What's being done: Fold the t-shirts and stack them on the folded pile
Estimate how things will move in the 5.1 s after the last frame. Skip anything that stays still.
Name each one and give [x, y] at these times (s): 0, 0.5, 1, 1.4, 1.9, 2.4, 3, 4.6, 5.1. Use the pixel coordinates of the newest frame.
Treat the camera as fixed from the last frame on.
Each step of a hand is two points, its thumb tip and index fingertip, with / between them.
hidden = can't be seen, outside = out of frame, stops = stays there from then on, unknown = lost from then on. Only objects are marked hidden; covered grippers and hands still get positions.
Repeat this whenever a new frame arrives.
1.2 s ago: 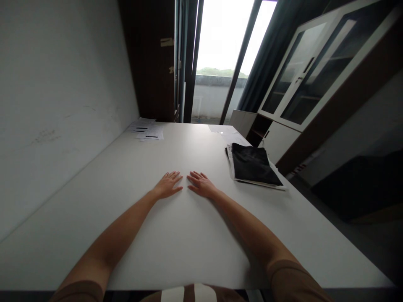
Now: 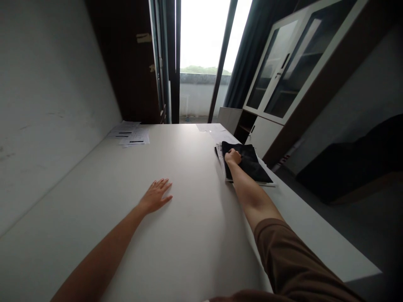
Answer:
plain black t-shirt: [247, 162] [193, 168] [140, 194] [130, 196] [10, 240] [53, 198] [77, 201] stops
black t-shirt with yellow and white print: hidden [248, 167] [248, 167] [248, 167] [248, 167] [247, 166] [249, 161] [95, 188] [86, 190]
left hand: [171, 197]/[172, 184] [126, 167]/[131, 163] [171, 181]/[173, 174] [168, 178]/[168, 170] [73, 197]/[73, 189] [60, 204]/[69, 195] [81, 201]/[83, 190] [104, 211]/[100, 216] [115, 195]/[115, 193]
right hand: [229, 152]/[228, 152] [173, 184]/[172, 183] [189, 171]/[188, 174] [191, 174]/[189, 176] [188, 177]/[185, 179] [231, 156]/[235, 155] [232, 145]/[229, 144] [234, 155]/[234, 155] [209, 149]/[206, 151]

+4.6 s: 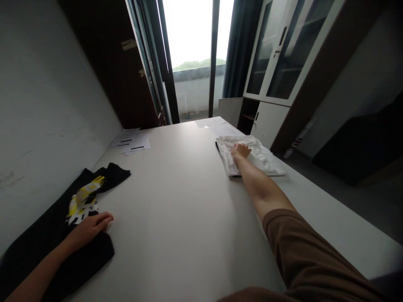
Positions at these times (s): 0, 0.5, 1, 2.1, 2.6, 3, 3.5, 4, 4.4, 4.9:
black t-shirt with yellow and white print: [85, 204] [72, 208] stops
white t-shirt: [252, 155] [243, 159] [142, 231] [96, 225] [89, 208] [84, 225] [84, 225] [84, 225] hidden hidden
white t-shirt: hidden [271, 169] [271, 169] [251, 157] [176, 170] [146, 199] [134, 215] [122, 234] [107, 232] [95, 220]
left hand: [110, 222]/[108, 226] [119, 205]/[120, 203] [144, 173]/[144, 169] [124, 210]/[123, 218] [130, 179]/[129, 175] [145, 197]/[146, 188] [138, 224]/[143, 212] [167, 190]/[168, 182] [117, 190]/[117, 184] [114, 249]/[101, 256]
right hand: [235, 149]/[235, 148] [205, 147]/[203, 150] [179, 193]/[176, 195] [230, 144]/[228, 144] [176, 183]/[173, 184] [175, 196]/[172, 197] [163, 227]/[155, 225] [149, 272]/[147, 273] [214, 155]/[214, 154] [229, 142]/[227, 144]

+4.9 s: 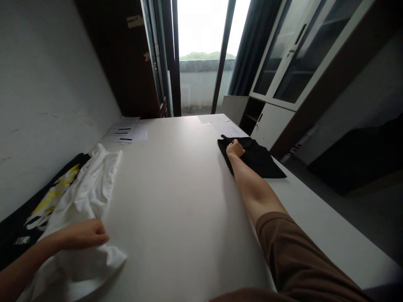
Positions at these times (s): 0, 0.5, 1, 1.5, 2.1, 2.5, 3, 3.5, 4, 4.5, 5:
white t-shirt: [85, 214] [18, 242] stops
plain black t-shirt: [252, 159] [134, 184] [116, 220] [116, 218] [92, 209] [85, 232] [78, 222] [33, 254] stops
left hand: [106, 240]/[91, 247] [92, 173]/[92, 182] [167, 186]/[166, 177] [126, 171]/[127, 168] [113, 237]/[102, 244] [149, 212]/[155, 209] [130, 169]/[128, 166] [132, 184]/[130, 187] [96, 251]/[96, 257] [166, 177]/[167, 168] [168, 183]/[169, 172]
right hand: [232, 140]/[230, 142] [166, 196]/[163, 196] [183, 176]/[182, 179] [184, 180]/[182, 183] [182, 183]/[179, 185] [180, 184]/[178, 187] [184, 184]/[181, 186] [184, 181]/[180, 183] [183, 179]/[180, 182] [188, 176]/[187, 178] [187, 177]/[185, 179]

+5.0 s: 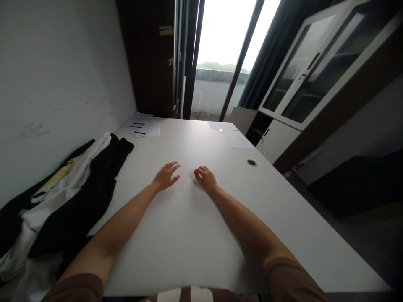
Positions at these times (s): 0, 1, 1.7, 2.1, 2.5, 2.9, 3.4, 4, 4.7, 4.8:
left hand: [179, 176]/[181, 167] [176, 173]/[170, 179] [175, 169]/[173, 173] [174, 171]/[174, 173] [173, 172]/[174, 172] stops

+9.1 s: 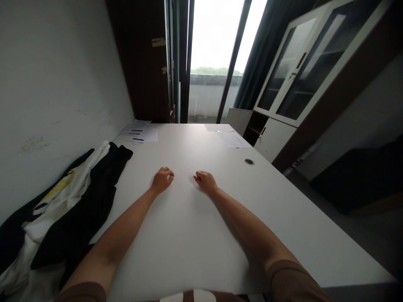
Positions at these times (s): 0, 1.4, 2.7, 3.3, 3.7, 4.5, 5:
left hand: [171, 176]/[173, 178] [171, 176]/[173, 178] [177, 181]/[179, 175] [180, 185]/[181, 172] [181, 185]/[182, 172] [182, 189]/[184, 176] [184, 190]/[184, 176]
right hand: [195, 177]/[199, 181] [195, 178]/[199, 181] [191, 181]/[188, 176] [188, 185]/[185, 174] [188, 186]/[184, 174] [187, 189]/[184, 176] [186, 192]/[183, 176]

